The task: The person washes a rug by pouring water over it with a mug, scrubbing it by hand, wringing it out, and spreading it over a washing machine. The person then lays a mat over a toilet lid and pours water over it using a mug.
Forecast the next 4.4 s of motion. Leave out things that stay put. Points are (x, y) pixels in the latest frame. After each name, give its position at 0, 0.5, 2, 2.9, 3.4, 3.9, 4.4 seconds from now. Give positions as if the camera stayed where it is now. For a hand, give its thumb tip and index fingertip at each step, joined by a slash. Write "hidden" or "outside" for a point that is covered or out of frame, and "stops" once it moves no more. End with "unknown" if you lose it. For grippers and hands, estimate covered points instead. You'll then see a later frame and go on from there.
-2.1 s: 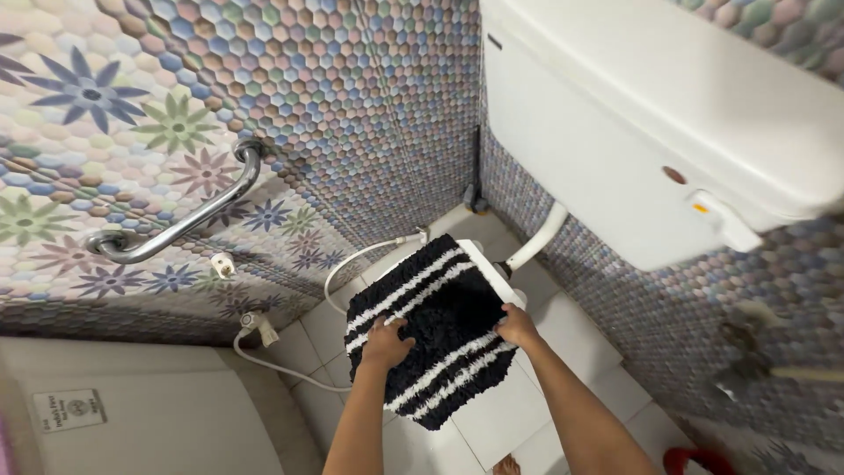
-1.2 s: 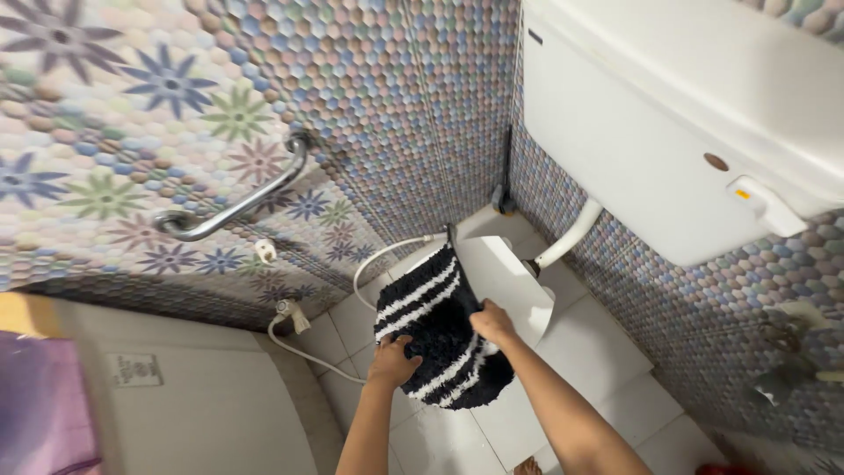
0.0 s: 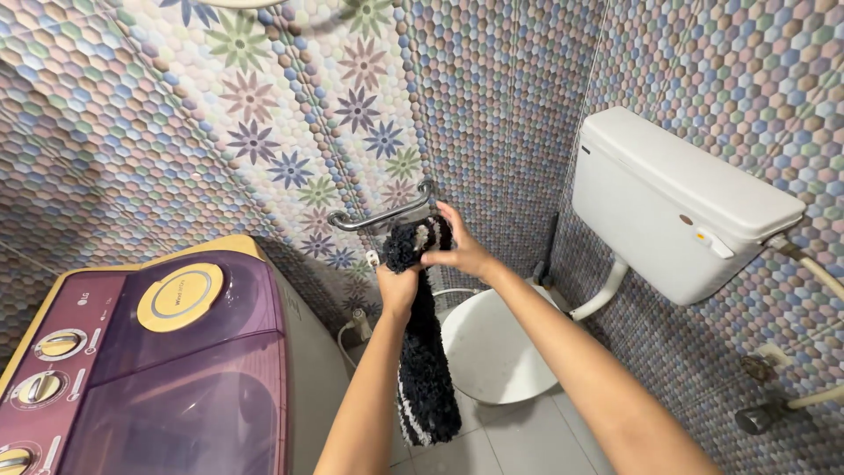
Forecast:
black shaggy rug with white stripes: (423, 332) (428, 308) (428, 288) (402, 225) (377, 209) (401, 268) (389, 267)
left hand: (423, 261)/(421, 251) (429, 227)/(407, 208) (444, 277)/(430, 257) (423, 280)/(406, 244) (400, 230)/(378, 214) (405, 247)/(395, 232) (417, 273)/(401, 256)
right hand: (429, 263)/(439, 208) (406, 266)/(422, 232) (397, 222)/(402, 211) (405, 247)/(406, 236) (397, 257)/(392, 225) (392, 236)/(393, 230) (369, 249)/(369, 239)

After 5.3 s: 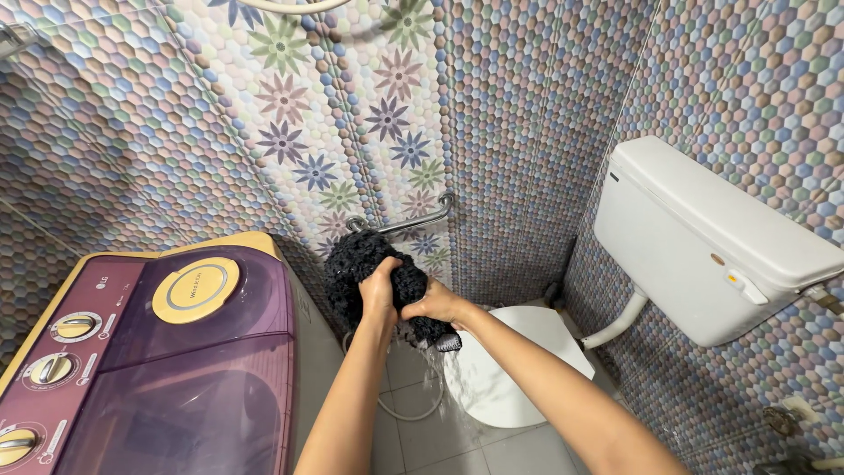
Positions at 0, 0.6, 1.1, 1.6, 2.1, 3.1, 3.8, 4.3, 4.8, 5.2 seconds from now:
black shaggy rug with white stripes: (396, 282) (395, 285) (392, 321) (386, 345) (389, 359) (401, 304) (440, 323) (428, 288) (456, 306) (459, 313)
left hand: (398, 262)/(397, 263) (366, 272)/(383, 277) (395, 312)/(351, 260) (397, 306)/(392, 297) (382, 323)/(383, 311) (381, 266)/(371, 246) (395, 272)/(415, 241) (405, 288)/(398, 275) (378, 260)/(361, 221) (413, 253)/(451, 254)
right hand: (406, 315)/(403, 288) (412, 311)/(411, 305) (392, 314)/(388, 288) (391, 282)/(390, 274) (374, 280)/(371, 274) (376, 301)/(394, 260) (403, 309)/(415, 281) (427, 290)/(417, 243) (440, 259)/(445, 237) (436, 260)/(422, 246)

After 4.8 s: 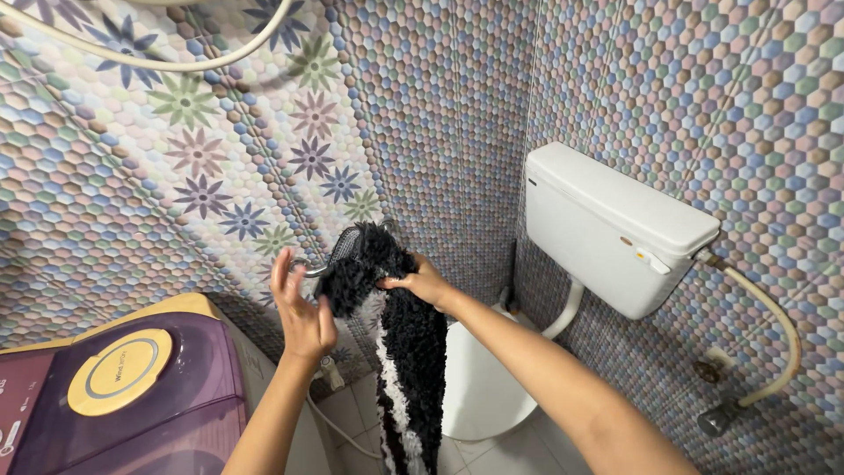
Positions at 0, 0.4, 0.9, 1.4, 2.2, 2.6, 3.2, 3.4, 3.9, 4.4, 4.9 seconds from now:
black shaggy rug with white stripes: (406, 330) (407, 337) (415, 348) (413, 337) (371, 289) (373, 293) (385, 301) (409, 319) (382, 332) (373, 338) (377, 300)
left hand: (317, 299)/(292, 263) (351, 285)/(387, 281) (354, 299)/(359, 283) (367, 287)/(363, 247) (403, 298)/(386, 285) (387, 313)/(389, 296) (365, 263)/(354, 263) (356, 299)/(331, 265) (368, 316)/(380, 289) (377, 334)/(369, 312) (324, 278)/(355, 306)
right hand: (383, 286)/(385, 264) (378, 289)/(363, 277) (379, 327)/(388, 305) (380, 305)/(395, 281) (351, 271)/(351, 266) (356, 269)/(350, 258) (376, 330)/(370, 298) (391, 309)/(386, 297) (389, 350)/(402, 320) (387, 329)/(379, 293) (400, 308)/(394, 274)

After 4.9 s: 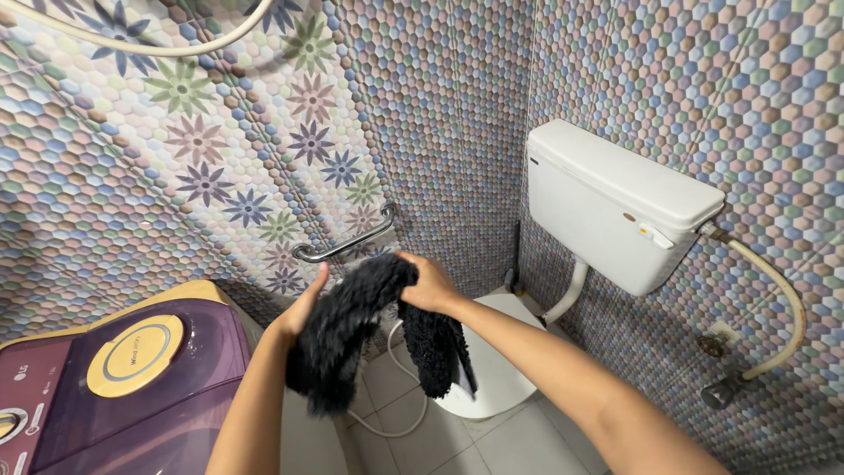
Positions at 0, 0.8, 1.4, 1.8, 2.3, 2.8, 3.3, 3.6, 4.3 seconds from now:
black shaggy rug with white stripes: (380, 284) (418, 285) (405, 296) (404, 283) (438, 295) (417, 234) (412, 254) (419, 294) (405, 291)
left hand: (326, 263)/(358, 290) (378, 261)/(414, 253) (365, 311)/(368, 275) (423, 319)/(417, 313) (403, 265)/(415, 259) (391, 212)/(409, 188) (411, 243)/(419, 233) (406, 296)/(407, 235) (379, 291)/(392, 249)
right hand: (402, 291)/(395, 257) (402, 305)/(401, 315) (429, 313)/(428, 267) (412, 258)/(407, 243) (424, 283)/(423, 265) (396, 293)/(402, 271) (416, 286)/(415, 270) (409, 287)/(413, 280) (427, 324)/(430, 264)

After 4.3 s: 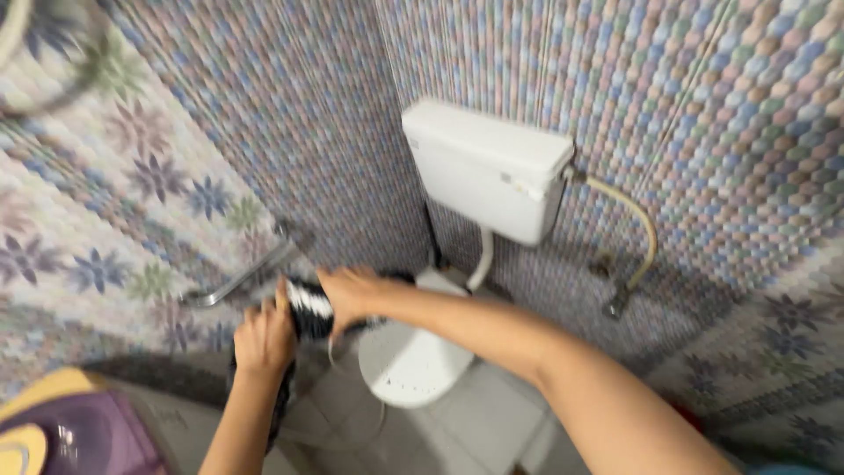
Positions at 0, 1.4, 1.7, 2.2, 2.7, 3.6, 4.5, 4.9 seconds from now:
black shaggy rug with white stripes: (309, 310) (356, 326) (363, 332) (361, 329) (339, 343) (323, 320) (306, 328) (303, 337)
left hand: (280, 320)/(282, 271) (327, 295)/(339, 289) (333, 297)/(345, 295) (333, 298)/(346, 291) (266, 297)/(312, 281) (298, 307)/(291, 304) (313, 322)/(308, 307) (298, 344)/(306, 314)
right hand: (339, 338)/(329, 274) (321, 250)/(309, 231) (331, 264)/(335, 257) (325, 257)/(329, 235) (328, 269)/(319, 249) (287, 260)/(288, 259) (260, 280)/(266, 283) (248, 296)/(244, 298)

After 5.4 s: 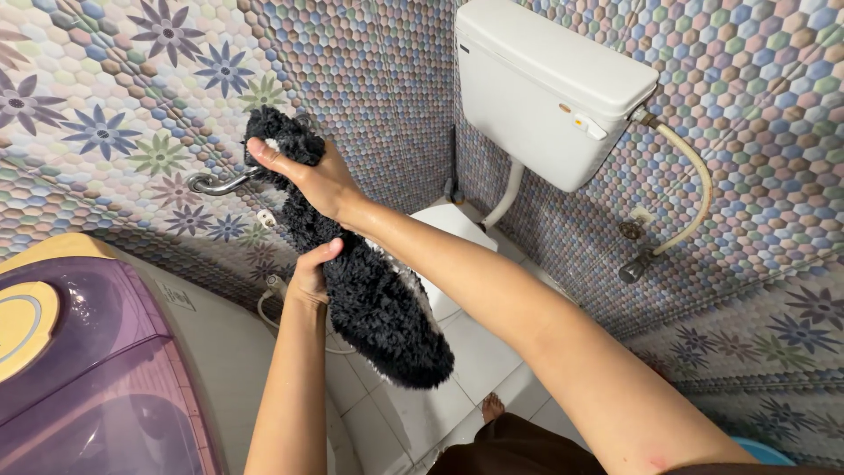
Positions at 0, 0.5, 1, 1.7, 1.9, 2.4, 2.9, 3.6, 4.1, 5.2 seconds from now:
black shaggy rug with white stripes: (343, 257) (326, 244) (280, 255) (257, 296) (293, 334) (354, 372) (306, 403) outside outside outside
left hand: (344, 250)/(355, 235) (307, 204)/(318, 200) (200, 230)/(244, 211) (134, 279)/(140, 288) (152, 282)/(163, 298) (304, 319)/(289, 338) (281, 427)/(250, 401) outside outside outside
right hand: (253, 157)/(265, 147) (319, 218)/(325, 210) (309, 227)/(323, 221) (288, 169)/(315, 171) (229, 245)/(260, 278) (198, 312)/(184, 331) (138, 336)/(124, 360) outside outside outside

